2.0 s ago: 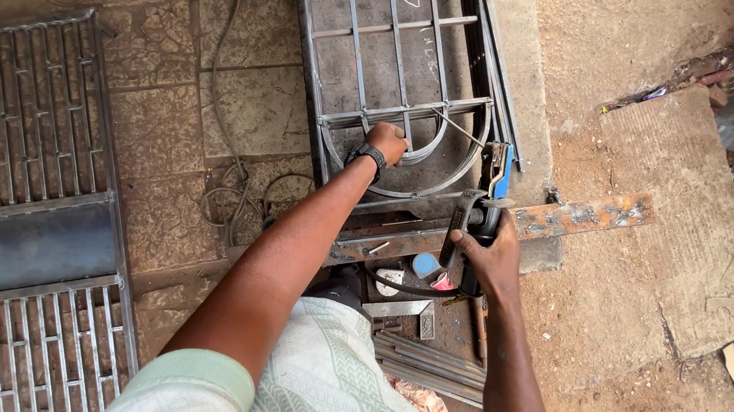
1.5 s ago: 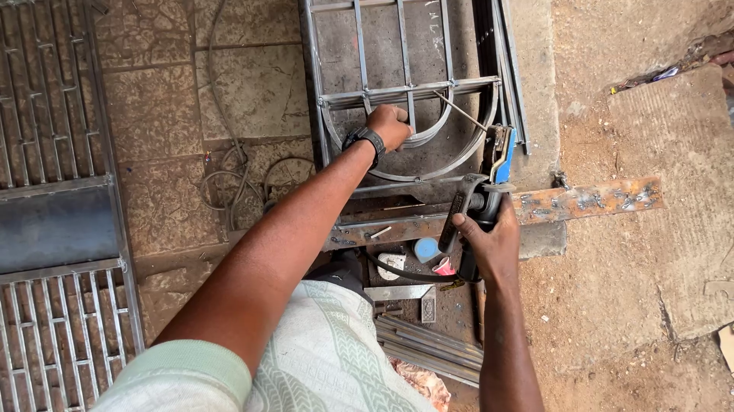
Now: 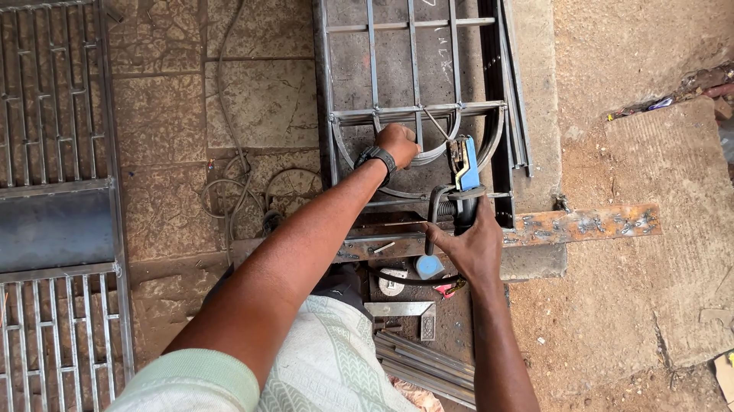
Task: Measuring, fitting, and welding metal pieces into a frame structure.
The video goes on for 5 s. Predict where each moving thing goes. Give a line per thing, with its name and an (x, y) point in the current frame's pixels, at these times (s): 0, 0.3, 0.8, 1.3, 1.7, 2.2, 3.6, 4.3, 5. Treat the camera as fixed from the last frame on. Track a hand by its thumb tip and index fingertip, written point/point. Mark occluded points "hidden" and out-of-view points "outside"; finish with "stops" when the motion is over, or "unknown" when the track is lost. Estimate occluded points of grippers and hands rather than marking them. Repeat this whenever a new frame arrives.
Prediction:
blue and black welding electrode holder: (464, 192) (462, 191) (460, 194) (460, 196) (490, 205) (486, 210) (488, 194) (464, 200) (460, 198)
short metal bar piece: (419, 130) (419, 131) (419, 133) (420, 132) (434, 121) (417, 115) (421, 131) stops
left hand: (419, 149)/(414, 141) (419, 148)/(416, 149) (418, 150)/(413, 151) (420, 150)/(416, 151) (431, 142)/(431, 135) (414, 137)/(411, 131) (423, 146)/(417, 149) (423, 147)/(417, 146) (425, 149)/(419, 151)
right hand: (419, 230)/(467, 195) (417, 229)/(465, 194) (416, 234)/(463, 193) (414, 234)/(471, 191) (447, 231)/(473, 212) (446, 235)/(463, 215) (439, 215)/(477, 197) (418, 232)/(473, 197) (415, 233)/(474, 199)

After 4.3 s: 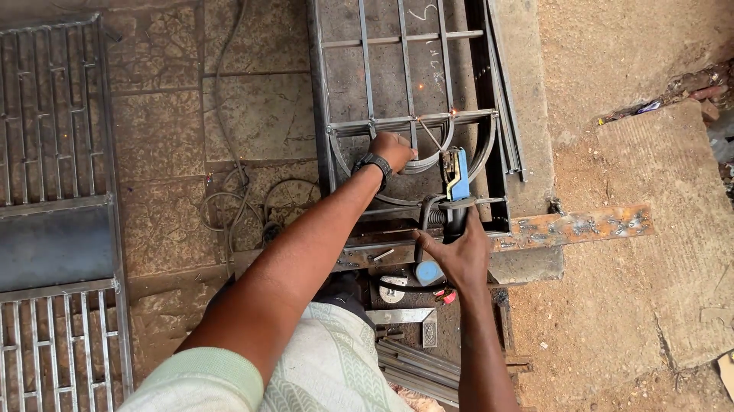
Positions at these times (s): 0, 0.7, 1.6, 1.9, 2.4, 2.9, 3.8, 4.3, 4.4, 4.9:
blue and black welding electrode holder: (456, 203) (453, 201) (465, 211) (471, 238) (472, 248) (459, 251) (440, 252) stops
left hand: (416, 152)/(409, 151) (418, 155)/(412, 157) (417, 155)/(410, 162) (415, 153)/(409, 150) (413, 157)/(407, 156) (414, 158)/(409, 154) (415, 160)/(403, 145) (417, 160)/(401, 145) (412, 155)/(401, 143) (376, 113)/(364, 101)
right hand: (413, 236)/(466, 200) (410, 237)/(466, 202) (416, 240)/(459, 213) (419, 263)/(467, 236) (422, 273)/(467, 253) (412, 278)/(463, 253) (394, 282)/(440, 254) (393, 280)/(442, 255) (393, 280)/(443, 255) (392, 276)/(440, 246)

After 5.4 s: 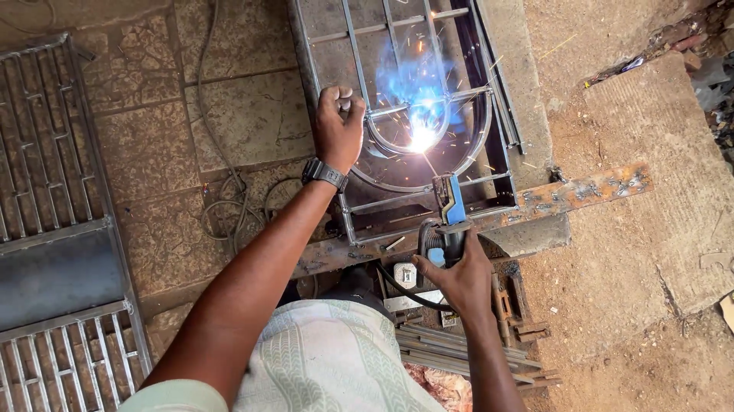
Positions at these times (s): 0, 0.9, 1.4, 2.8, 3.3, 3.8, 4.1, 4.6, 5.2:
blue and black welding electrode holder: (454, 228) (457, 225) (458, 219) (598, 277) (495, 298) stops
long thin metal rod: hidden hidden hidden hidden hidden hidden hidden (425, 386) (355, 220)
left hand: (360, 99)/(348, 92) (358, 107)/(348, 104) (356, 113)/(344, 106) unknown
right hand: (413, 262)/(452, 228) (413, 259)/(453, 226) (416, 254)/(481, 220) (575, 271)/(592, 273) (480, 255)/(494, 251) (409, 259)/(423, 254) (405, 351)/(414, 362) (377, 373)/(374, 377) (301, 242)/(307, 245)

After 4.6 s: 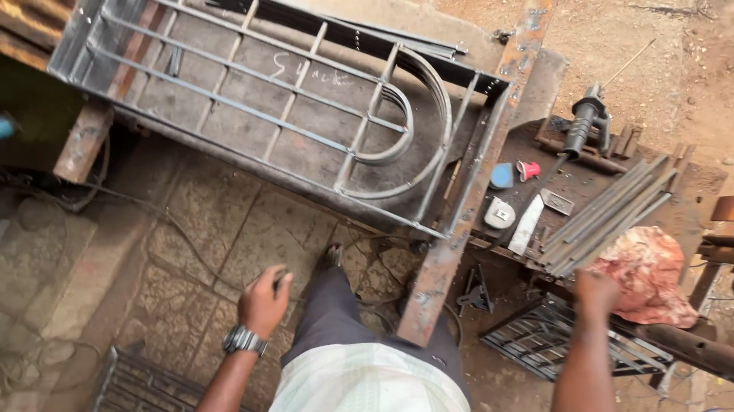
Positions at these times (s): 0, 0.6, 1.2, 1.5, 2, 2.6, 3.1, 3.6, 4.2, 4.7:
long thin metal rod: (619, 229) (428, 196) (385, 188) (379, 188) (373, 182) (373, 193) (374, 193) (365, 178) stops
white chalk stick: hidden hidden hidden hidden hidden hidden (419, 216) (381, 180) (390, 196) (368, 183)
left hand: (287, 276)/(281, 266) (317, 138)/(319, 127) (351, 123)/(355, 115) (344, 127)/(347, 123) (333, 120)/(336, 116) (335, 130)/(337, 125) (338, 133)/(338, 128) (353, 154)/(330, 109) stops
right hand: (579, 269)/(580, 274) (421, 257)/(426, 253) (408, 247)/(417, 241) (405, 246)/(415, 240) (407, 245)/(418, 238) (402, 252)/(412, 247) (404, 213)/(403, 197) (369, 175)/(371, 165) (377, 188)/(381, 185) (355, 181)/(361, 180)

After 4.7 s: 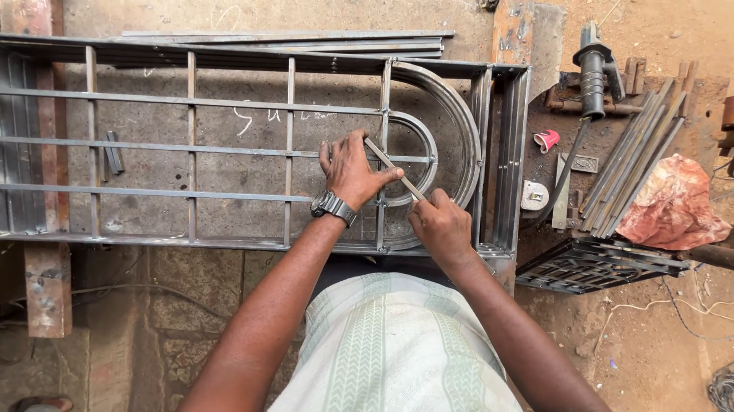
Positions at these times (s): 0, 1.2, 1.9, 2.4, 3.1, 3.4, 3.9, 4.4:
long thin metal rod: (420, 197) (433, 205) (426, 206) (432, 208) (427, 209) (431, 213) (450, 212) (439, 128)
white chalk stick: (414, 199) (452, 228) (506, 249) (461, 253) (466, 261) (477, 214) (496, 135) (516, 55)
left hand: (402, 176)/(363, 133) (405, 176)/(366, 135) (399, 178)/(362, 136) (404, 184)/(371, 145) (403, 184)/(371, 145) (401, 183)/(368, 140) (370, 178)/(369, 166) (379, 182)/(370, 182)
right hand: (412, 211)/(421, 210) (451, 243)/(454, 235) (505, 269)/(502, 254) (464, 261)/(467, 252) (456, 257)/(464, 254) (504, 280)/(503, 267) (528, 255)/(530, 259) (517, 69)/(509, 64)

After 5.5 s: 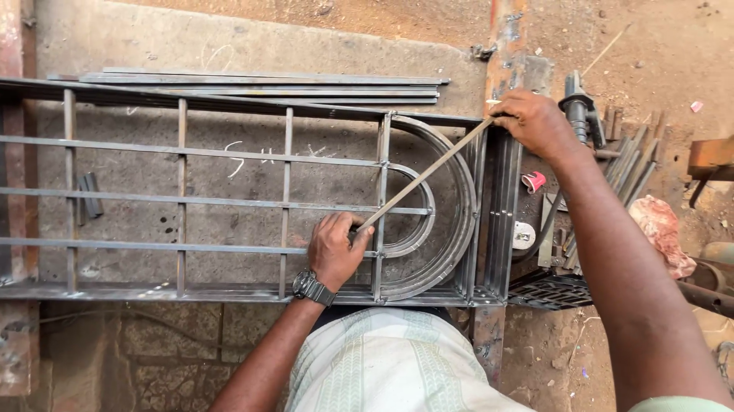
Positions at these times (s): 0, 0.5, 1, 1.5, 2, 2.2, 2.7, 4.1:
long thin metal rod: (425, 174) (435, 157) (447, 154) (453, 154) (451, 156) (455, 158) (452, 147) (429, 160)
white chalk stick: (493, 103) (516, 102) (470, 153) (467, 150) (468, 151) (475, 153) hidden (437, 145)
left hand: (370, 229)/(359, 227) (382, 197)/(370, 188) (418, 179)/(405, 164) (420, 174)/(421, 171) (421, 176)/(418, 165) (424, 175)/(418, 156) (416, 175)/(416, 159) (410, 173)/(401, 155)
right hand: (497, 122)/(493, 113) (519, 120)/(510, 118) (476, 156)/(478, 148) (468, 151)/(473, 148) (465, 153)/(470, 152) (484, 157)/(483, 153) (457, 133)/(465, 132) (444, 140)/(445, 132)

